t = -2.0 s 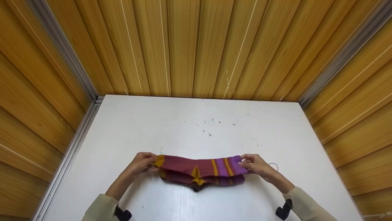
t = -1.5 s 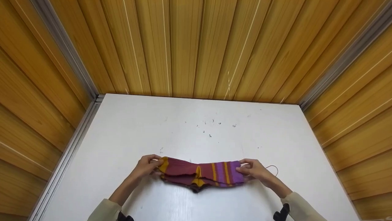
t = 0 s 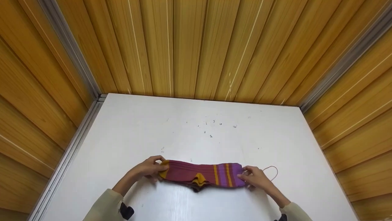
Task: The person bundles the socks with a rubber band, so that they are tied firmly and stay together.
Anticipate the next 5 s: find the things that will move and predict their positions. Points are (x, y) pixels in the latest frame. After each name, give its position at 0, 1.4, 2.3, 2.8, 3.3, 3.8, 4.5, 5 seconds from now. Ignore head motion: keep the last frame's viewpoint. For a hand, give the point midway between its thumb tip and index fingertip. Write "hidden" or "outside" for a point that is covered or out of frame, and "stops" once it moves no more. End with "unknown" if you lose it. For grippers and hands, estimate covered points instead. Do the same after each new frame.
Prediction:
maroon sock with purple striped cuff: (201, 174) (206, 179) (204, 182) (203, 184) stops
left hand: (171, 168) (221, 171) (223, 176) (219, 181) stops
right hand: (243, 176) (236, 173) (235, 162) (269, 171) (274, 179) (270, 183) (268, 181) (273, 188)

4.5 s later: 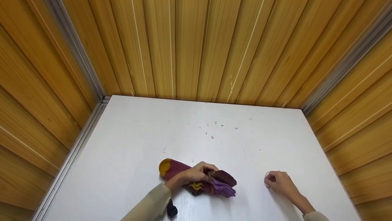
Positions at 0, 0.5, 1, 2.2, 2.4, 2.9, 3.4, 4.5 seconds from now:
maroon sock with purple striped cuff: (205, 185) (205, 186) (206, 186) (205, 185) (205, 184) (205, 184) (205, 184) (202, 177)
red rubber band: (271, 179) (271, 179) (270, 178) (265, 180) (264, 175) (268, 176) (267, 176) (244, 168)
left hand: (221, 180) (221, 180) (221, 180) (221, 179) (220, 180) (220, 179) (221, 179) (220, 168)
right hand: (269, 183) (274, 190) (270, 188) (265, 178) (265, 175) (271, 187) (264, 174) (243, 169)

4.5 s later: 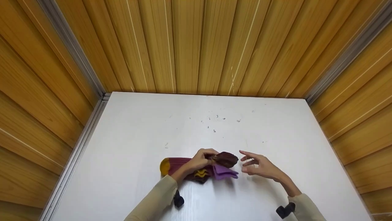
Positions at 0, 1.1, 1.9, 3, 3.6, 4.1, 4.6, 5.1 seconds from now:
red rubber band: (246, 162) (239, 155) (231, 156) (249, 149) (248, 149) (249, 150) (246, 149) (225, 153)
right hand: (245, 163) (236, 155) (229, 158) (249, 152) (248, 151) (247, 152) (242, 153) (225, 157)

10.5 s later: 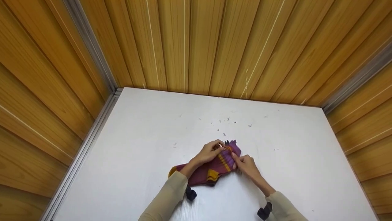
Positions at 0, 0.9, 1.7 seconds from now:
maroon sock with purple striped cuff: (212, 168) (215, 171) (217, 162)
stack of maroon and brown socks: (211, 183) (212, 183) (218, 178)
red rubber band: (229, 150) (231, 153) (225, 159)
right hand: (236, 164) (237, 165) (230, 176)

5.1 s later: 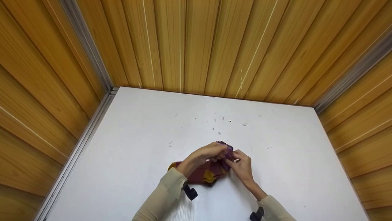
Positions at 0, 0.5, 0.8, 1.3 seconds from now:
red rubber band: (224, 157) (215, 150) (215, 144) (214, 151)
left hand: (229, 154) (215, 143) (213, 142) (215, 146)
right hand: (228, 159) (229, 161) (228, 162) (234, 154)

